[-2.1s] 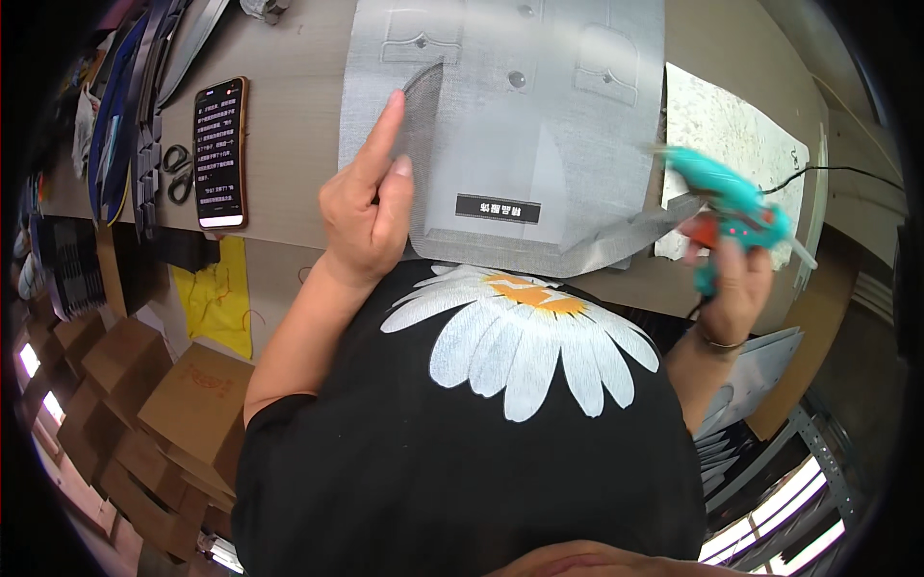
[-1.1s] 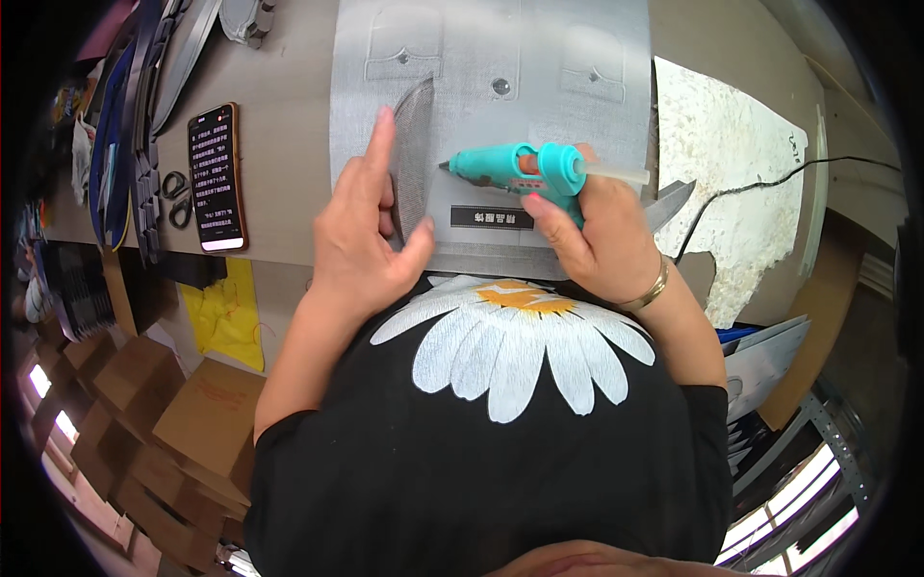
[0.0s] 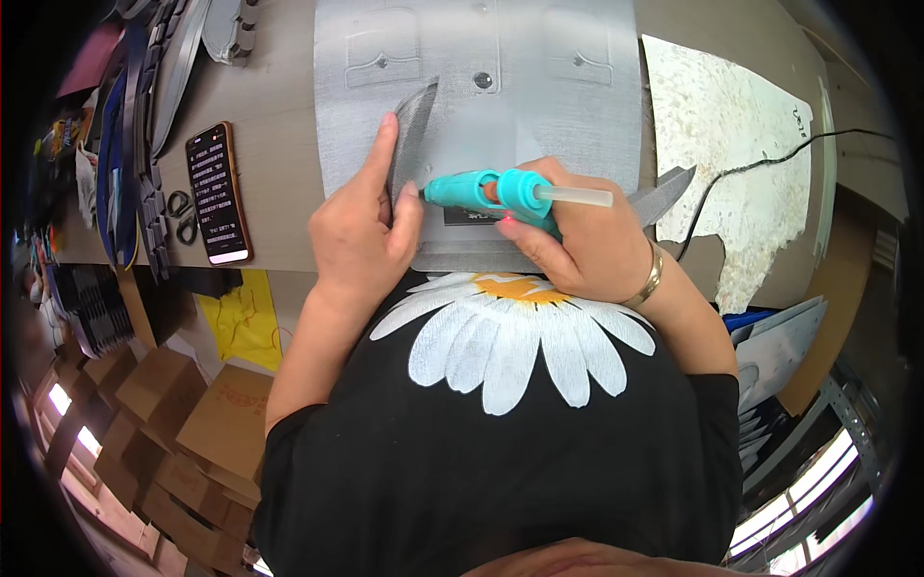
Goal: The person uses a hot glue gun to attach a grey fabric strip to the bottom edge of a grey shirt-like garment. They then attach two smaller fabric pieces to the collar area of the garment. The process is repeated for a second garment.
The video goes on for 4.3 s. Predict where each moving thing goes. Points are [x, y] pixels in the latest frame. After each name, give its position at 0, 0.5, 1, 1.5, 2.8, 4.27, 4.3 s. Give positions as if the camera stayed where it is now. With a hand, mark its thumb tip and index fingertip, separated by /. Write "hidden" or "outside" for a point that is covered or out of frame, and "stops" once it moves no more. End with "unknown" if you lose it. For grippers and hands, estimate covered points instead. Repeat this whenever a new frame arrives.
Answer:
teal hot glue gun: [494, 192] [509, 156] [554, 111] [536, 109] [590, 132] [640, 254] [639, 253]
left hand: [406, 192]/[392, 117] [409, 188]/[402, 116] [430, 149]/[417, 103] [411, 138]/[413, 103] [456, 118]/[455, 107] [431, 156]/[440, 120] [431, 155]/[441, 122]
right hand: [510, 224]/[501, 190] [509, 193]/[534, 165] [550, 149]/[577, 120] [537, 143]/[546, 114] [586, 170]/[611, 119] [642, 289]/[653, 255] [640, 291]/[653, 259]

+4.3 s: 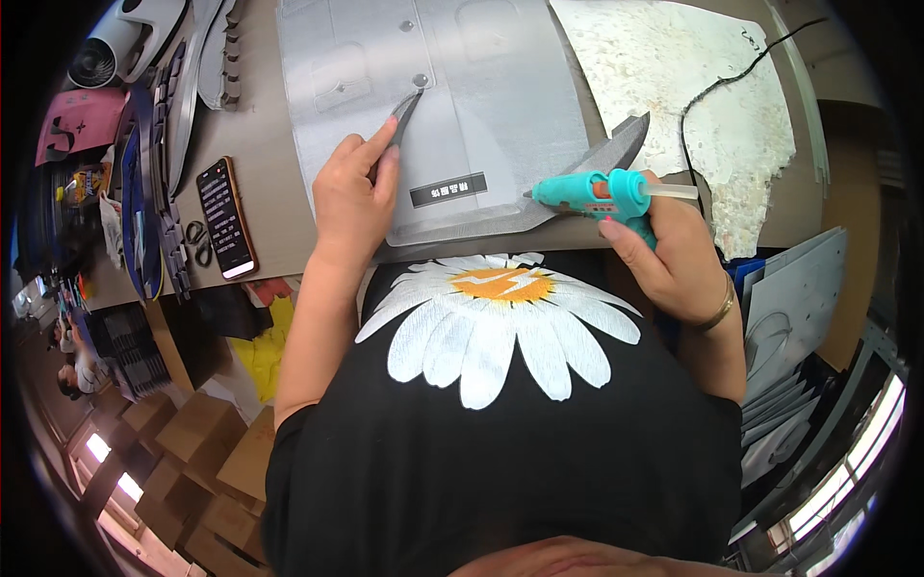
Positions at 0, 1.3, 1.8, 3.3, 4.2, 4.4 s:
teal hot glue gun: [595, 193] [479, 68] [587, 146] [717, 128] [703, 128] [703, 128]
grey collar strip: [463, 229] [468, 235] [464, 233] [517, 227] [463, 236] [462, 235]
left hand: [394, 154]/[396, 124] [402, 147]/[407, 120] [399, 145]/[398, 112] [600, 160]/[592, 61] [412, 130]/[414, 106] [409, 131]/[416, 106]
right hand: [606, 231]/[613, 197] [482, 103]/[517, 76] [593, 182]/[606, 146] [723, 137]/[715, 145] [502, 135]/[482, 88] [493, 138]/[469, 98]

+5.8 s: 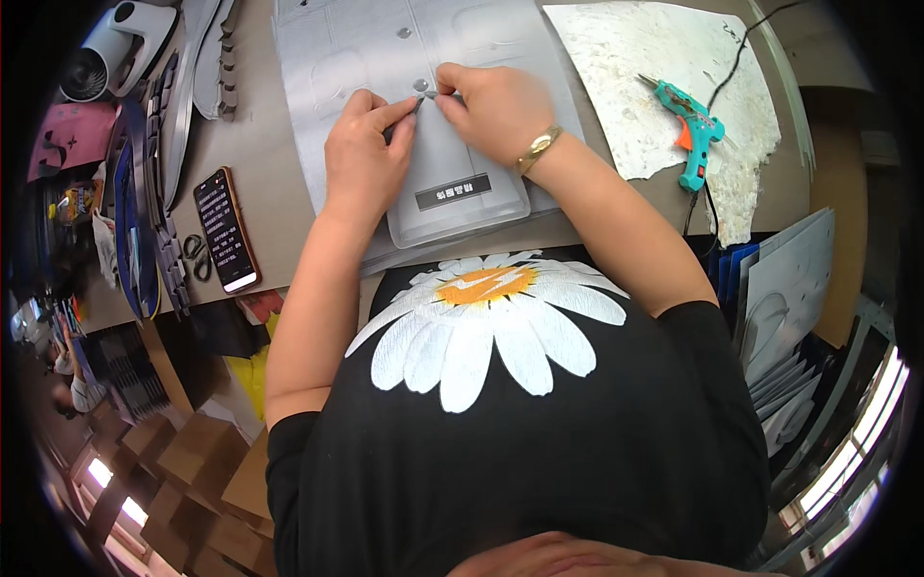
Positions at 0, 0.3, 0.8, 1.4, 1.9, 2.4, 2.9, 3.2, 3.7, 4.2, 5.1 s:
grey shirt-like panel: [422, 87] [422, 87] [422, 87] [419, 91] [401, 72] [393, 70] [491, 80] [689, 229] [829, 283] [799, 260] [795, 288]
grey collar strip: [461, 226] [454, 224] [464, 218] [464, 219] [423, 193] [395, 190] [394, 307] [439, 385] [795, 286] [834, 266] hidden
grey collar strip: hidden hidden hidden hidden hidden hidden hidden hidden hidden [186, 64] [190, 83]
left hand: [409, 121]/[410, 101] [392, 136]/[390, 116] [414, 193]/[419, 145] [430, 222]/[417, 170] [270, 178]/[230, 154] [254, 187]/[218, 152] [173, 233]/[154, 134] [179, 144]/outside [313, 90]/[306, 44] [197, 112]/[157, 104] [192, 147]/[188, 116]
right hand: [439, 99]/[447, 95] [460, 115]/[465, 111] [510, 176]/[505, 150] [515, 198]/[501, 176] [528, 186]/[545, 152] [512, 186]/[521, 153] unknown

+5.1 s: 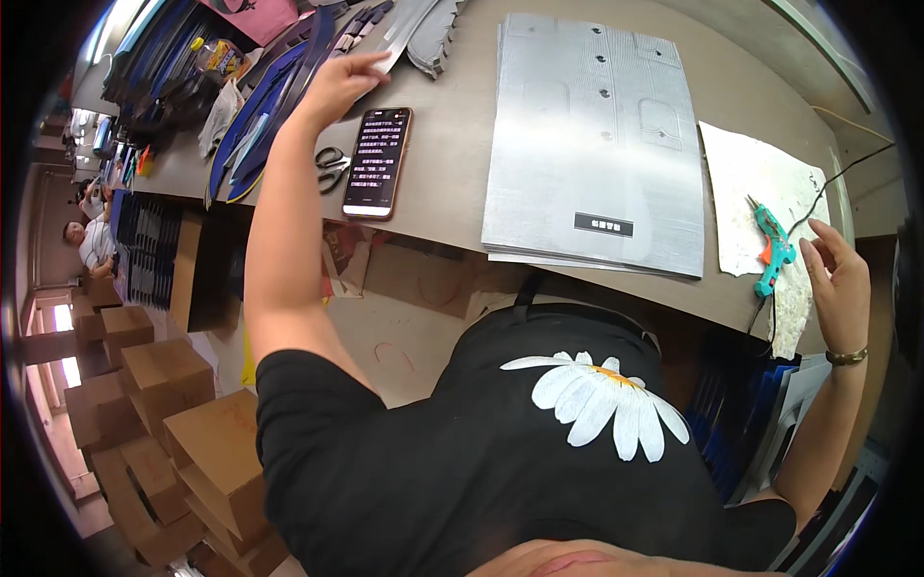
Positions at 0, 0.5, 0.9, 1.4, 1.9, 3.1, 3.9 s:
teal hot glue gun: [774, 241] [774, 241] [774, 241] [774, 241] [774, 241] [772, 232] [816, 237]
grey collar strip: [407, 29] [382, 49] [410, 3] [511, 59] [626, 231] [595, 255] [594, 269]
left hand: [376, 80]/[385, 54] [359, 66]/[345, 40] [413, 37]/[384, 4] [473, 69]/[472, 61] [552, 235]/[589, 189] [546, 244]/[591, 228] [541, 266]/[566, 252]
right hand: [807, 245]/[812, 222] [776, 221]/[776, 197] [776, 262]/[781, 239] [724, 211]/[742, 137] [666, 268]/[683, 233] [774, 258]/[792, 242] [789, 252]/[797, 241]

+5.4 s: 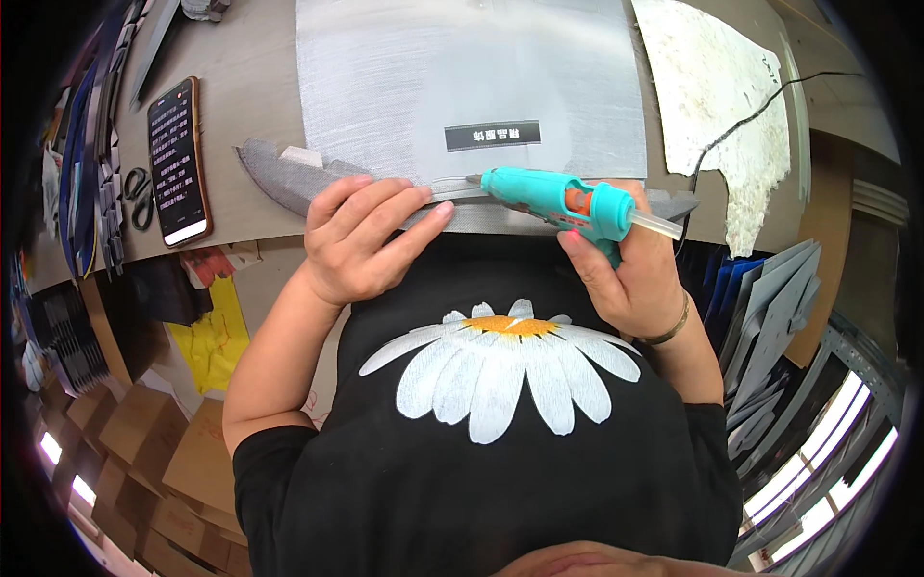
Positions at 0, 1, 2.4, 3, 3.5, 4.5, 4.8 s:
teal hot glue gun: [566, 201] [751, 144] [732, 89] stops
grey collar strip: [476, 216] [499, 218] [490, 201] [489, 204] [491, 207] [484, 206] [484, 204]
left hand: [418, 220]/[439, 212] [422, 234]/[445, 220] [421, 234]/[431, 199] [420, 240]/[424, 201] [433, 240]/[434, 198] [423, 242]/[419, 205] [424, 242]/[421, 200]
right hand: [561, 238]/[570, 199] [753, 162]/[741, 151] [561, 218]/[550, 179] [559, 224]/[549, 182] [561, 225]/[551, 183] [552, 223]/[551, 185] [548, 225]/[549, 184]

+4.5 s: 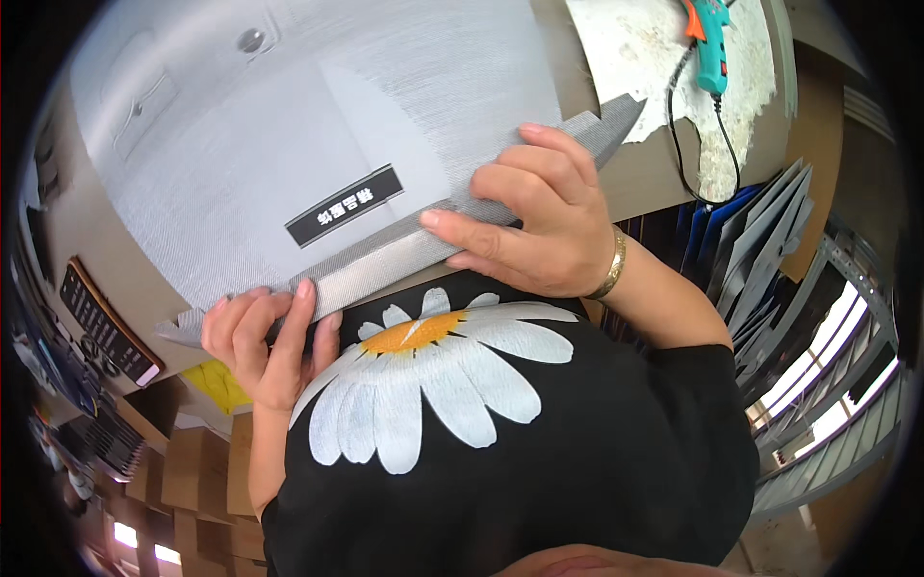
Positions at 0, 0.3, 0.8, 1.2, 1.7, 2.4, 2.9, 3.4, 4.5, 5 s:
grey collar strip: [375, 264] [375, 261] [404, 238] [401, 238] [404, 229] [371, 250] [359, 262] [337, 275] [350, 266] [389, 242]
left hand: [333, 311]/[310, 286] [334, 310]/[310, 281] [359, 285]/[362, 239] [362, 282]/[364, 240] [353, 277]/[368, 230] [331, 300]/[304, 275] [325, 303]/[279, 275] [325, 307]/[274, 262] [311, 310]/[296, 274] [338, 293]/[340, 247]
right hand: [461, 255]/[443, 222] [457, 258]/[439, 223] [467, 241]/[452, 198] [466, 241]/[449, 199] [460, 239]/[454, 205] [460, 235]/[449, 195] [460, 248]/[429, 213] [396, 271]/[344, 255] [428, 260]/[397, 233] [460, 246]/[443, 206]

